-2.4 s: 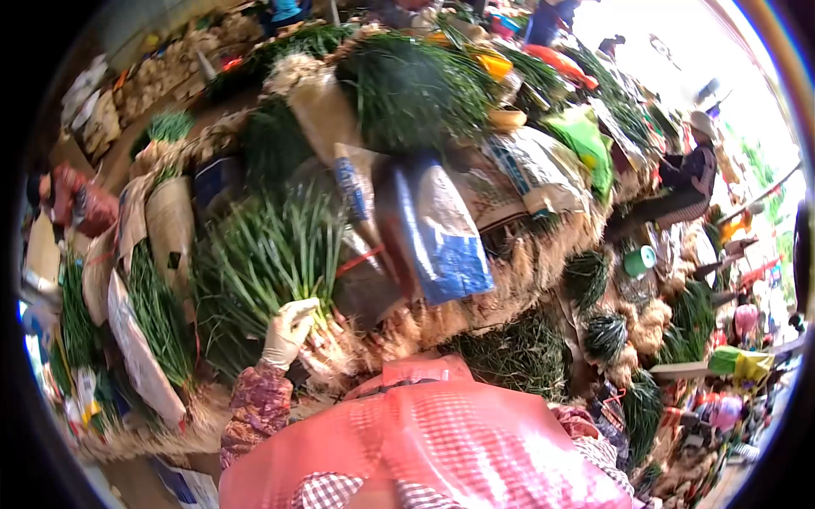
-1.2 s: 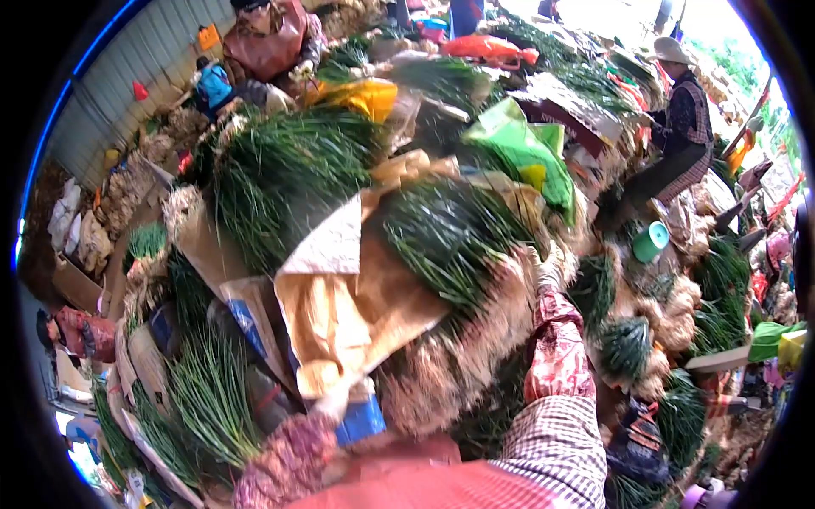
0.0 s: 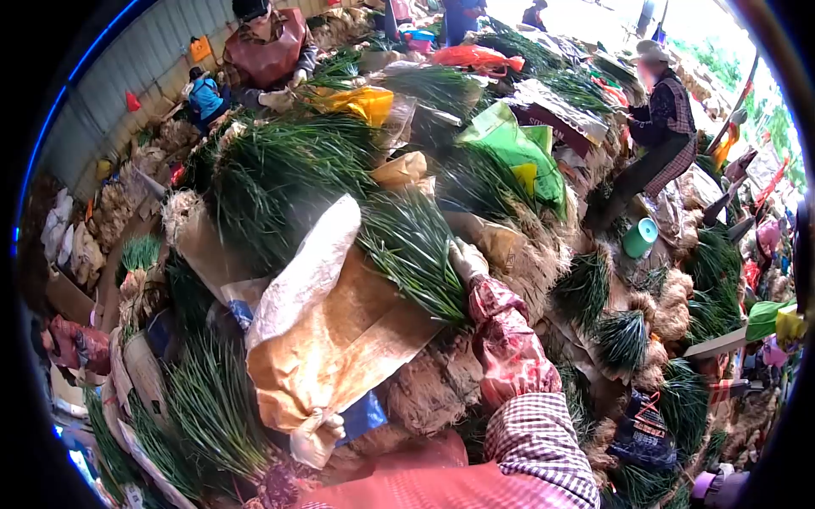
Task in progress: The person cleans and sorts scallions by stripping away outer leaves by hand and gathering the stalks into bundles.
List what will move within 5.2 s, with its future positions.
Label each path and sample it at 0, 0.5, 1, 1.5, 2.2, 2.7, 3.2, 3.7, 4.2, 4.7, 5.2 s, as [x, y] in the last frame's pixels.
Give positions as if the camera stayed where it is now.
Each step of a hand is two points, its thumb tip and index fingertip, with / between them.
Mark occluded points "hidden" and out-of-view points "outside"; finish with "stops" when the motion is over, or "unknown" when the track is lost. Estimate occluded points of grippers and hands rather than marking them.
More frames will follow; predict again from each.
tan and white woven sack: [344, 318] [342, 322] [260, 341] [293, 390] stops
large heap of dark untrimmed scallions: [423, 265] [427, 267] [365, 324] [342, 345] [357, 344] stops
thick bunch of cleaned scallions: hidden hidden hidden hidden hidden [306, 406] [289, 441] [310, 436] [326, 440] [303, 442] [295, 455]
left hand: [316, 411]/[319, 412] [301, 402]/[311, 406] [202, 420]/[209, 421] [269, 475]/[280, 477] [306, 450]/[316, 445] [341, 446]/[351, 434] [309, 475]/[318, 476] [338, 451]/[348, 446] [352, 455]/[362, 448] [329, 459]/[340, 458] [310, 478]/[321, 481]
right hand: [450, 243]/[459, 235] [481, 231]/[487, 232] [432, 212]/[433, 213] [456, 216]/[452, 216] [396, 363]/[390, 346] [334, 430]/[334, 428] [444, 462]/[456, 453] [349, 438]/[347, 430] [348, 442]/[344, 434] [342, 438]/[333, 431] [395, 439]/[397, 440]

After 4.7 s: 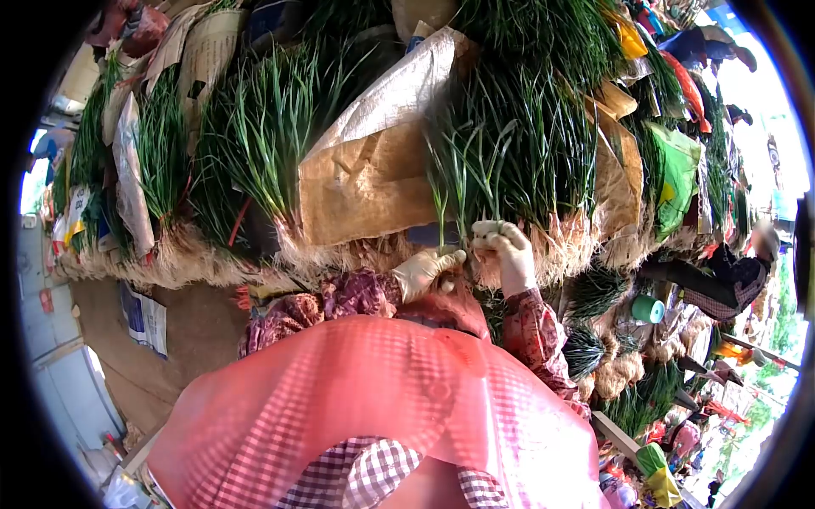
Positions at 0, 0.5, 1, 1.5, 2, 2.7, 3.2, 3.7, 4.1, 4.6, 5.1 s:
thick bunch of cleaned scallions: [441, 216] [420, 223] [397, 223] [414, 228] [357, 203] [398, 206] [382, 217] [371, 216] [389, 220] [398, 217] [343, 216]
left hand: [463, 253]/[470, 259] [416, 260]/[427, 271] [397, 255]/[409, 258] [400, 270]/[412, 285] [377, 242]/[388, 245] [408, 255]/[411, 251] [377, 257]/[388, 268] [369, 259]/[385, 270] [385, 283]/[391, 276] [392, 277]/[395, 273] [342, 263]/[354, 262]
right hand: [487, 240]/[480, 227] [510, 274]/[506, 276] [453, 238]/[455, 238] [478, 296]/[493, 299] [509, 221]/[508, 215] [418, 230]/[420, 235] [459, 265]/[453, 261] [422, 255]/[414, 257] [409, 247]/[419, 237] [412, 229]/[414, 236] [486, 319]/[493, 324]

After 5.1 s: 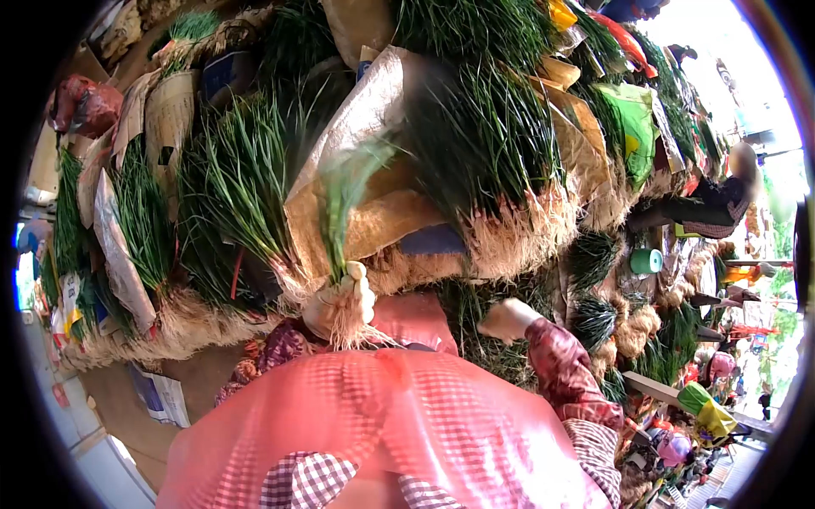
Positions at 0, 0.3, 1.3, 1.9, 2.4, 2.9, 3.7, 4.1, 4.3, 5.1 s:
thick bunch of cleaned scallions: [340, 235] [385, 212] [412, 219] [373, 219] [353, 221] [358, 220] [355, 218] [375, 220] [385, 218] [375, 221]
left hand: [350, 279]/[361, 276] [422, 255]/[435, 256] [420, 263]/[426, 271] [394, 263]/[399, 257] [376, 260]/[383, 250] [376, 256]/[378, 248] [374, 262]/[376, 251] [396, 264]/[399, 255] [400, 264]/[405, 257] [391, 266]/[398, 257]
right hand: [495, 305]/[503, 309] [521, 185]/[528, 193] [427, 256]/[420, 244] [422, 215]/[417, 218] [448, 285]/[454, 277] [437, 271]/[437, 265] [474, 314]/[481, 312] [420, 229]/[426, 230] [409, 241]/[410, 244] [429, 229]/[435, 218]

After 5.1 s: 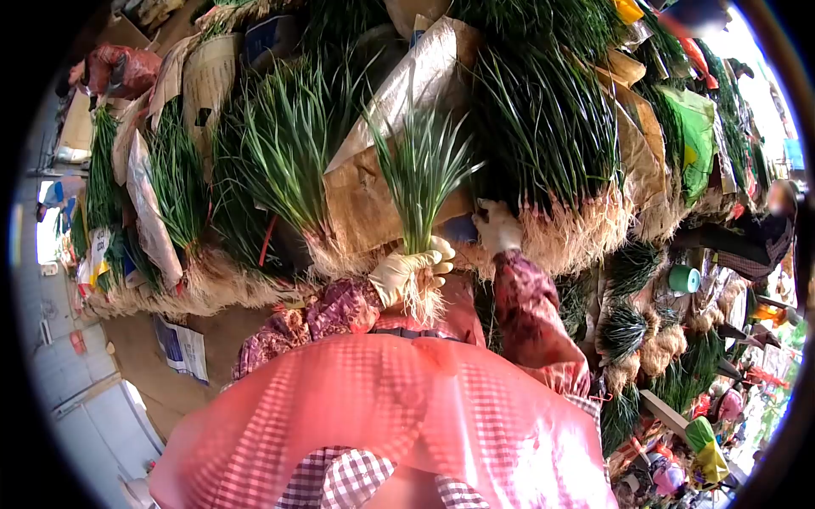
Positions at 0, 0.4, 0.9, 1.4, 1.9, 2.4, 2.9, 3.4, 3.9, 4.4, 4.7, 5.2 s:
thick bunch of cleaned scallions: [419, 204] [418, 206] [431, 211] [425, 218] [403, 196] [418, 202] [425, 206] [423, 208] [428, 206] [431, 207] [428, 200] [437, 202]
left hand: [431, 254]/[439, 245] [430, 257]/[435, 247] [449, 265]/[451, 258] [428, 276]/[435, 268] [413, 275]/[415, 256] [433, 262]/[438, 248] [438, 260]/[441, 247] [435, 264]/[443, 252] [444, 263]/[448, 252] [440, 267]/[452, 251] [447, 255]/[455, 245] [442, 260]/[451, 249]
right hand: [476, 216]/[484, 206] [471, 260]/[473, 254] [456, 237]/[456, 238] [474, 258]/[470, 259] [489, 319]/[502, 322] [469, 229]/[478, 225] [457, 232]/[458, 237] [503, 241]/[509, 236] [460, 232]/[456, 236] [496, 253]/[503, 256] [472, 250]/[475, 249] [491, 264]/[486, 271]

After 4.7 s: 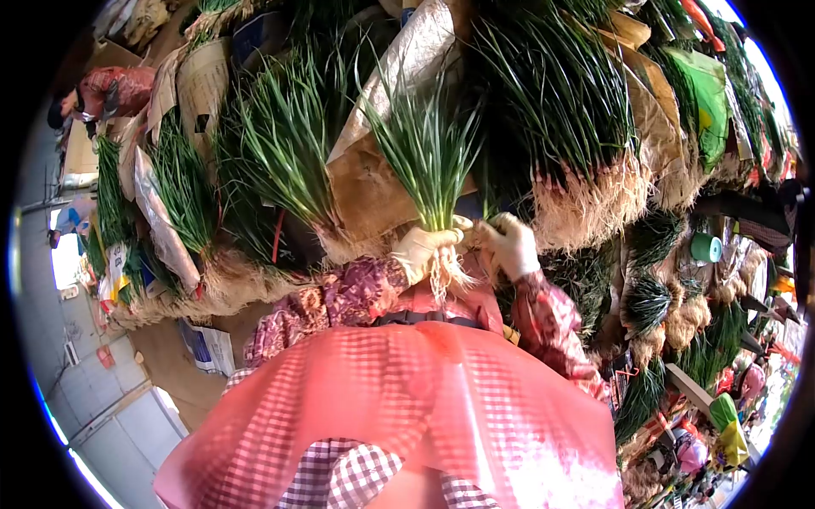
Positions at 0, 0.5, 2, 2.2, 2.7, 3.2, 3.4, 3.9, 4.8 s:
thick bunch of cleaned scallions: [433, 181] [442, 181] [440, 187] [445, 188] [438, 185] [422, 193] [282, 170] [301, 182] [298, 177]
left hand: [457, 236]/[465, 225] [452, 241]/[462, 229] [451, 245]/[457, 232] [455, 245]/[463, 236] [452, 242]/[458, 233] [416, 262]/[426, 251] [286, 239]/[299, 206] [327, 207]/[328, 209] [409, 238]/[413, 226]
right hand: [484, 229]/[488, 227] [505, 243]/[500, 250] [516, 294]/[524, 294] [504, 244]/[513, 242] [483, 221]/[477, 221] [501, 251]/[495, 249] [528, 308]/[530, 311] [538, 333]/[541, 335] [507, 213]/[502, 211]

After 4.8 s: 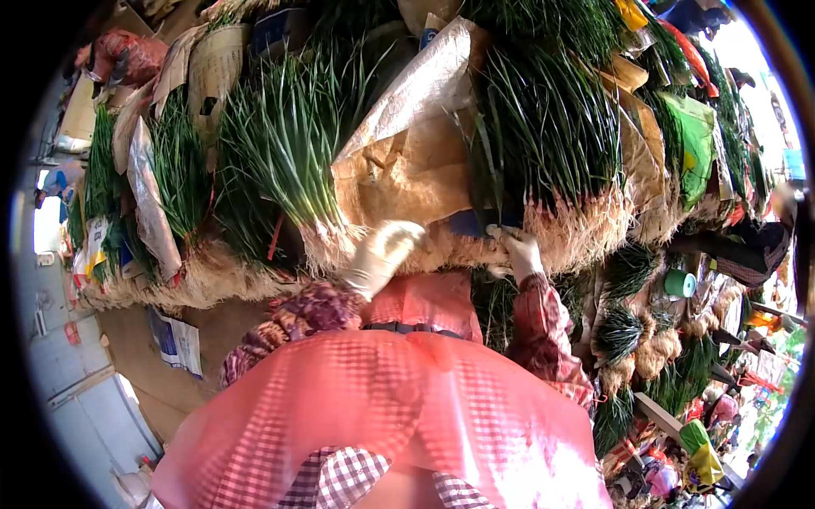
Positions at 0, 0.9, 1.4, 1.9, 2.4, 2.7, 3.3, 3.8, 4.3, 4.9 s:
small bunch of a few scallions: [493, 191] [462, 231] [415, 230] [463, 248] [456, 248] [457, 259] [424, 214] [441, 175] [428, 182] [451, 208]
left hand: [409, 244]/[415, 233] [442, 257]/[444, 257] [462, 262]/[461, 264] [458, 290]/[458, 302] [428, 305]/[453, 289] [425, 288]/[440, 298] [429, 254]/[430, 257] [459, 195]/[472, 195] [446, 209]/[460, 208] [465, 241]/[471, 244]
right hand: [499, 231]/[494, 230] [496, 304]/[507, 313] [476, 259]/[470, 253] [485, 279]/[477, 288] [479, 268]/[466, 272] [504, 282]/[498, 288] [491, 314]/[496, 313] [504, 215]/[512, 210] [553, 214]/[558, 206] [469, 216]/[468, 220]

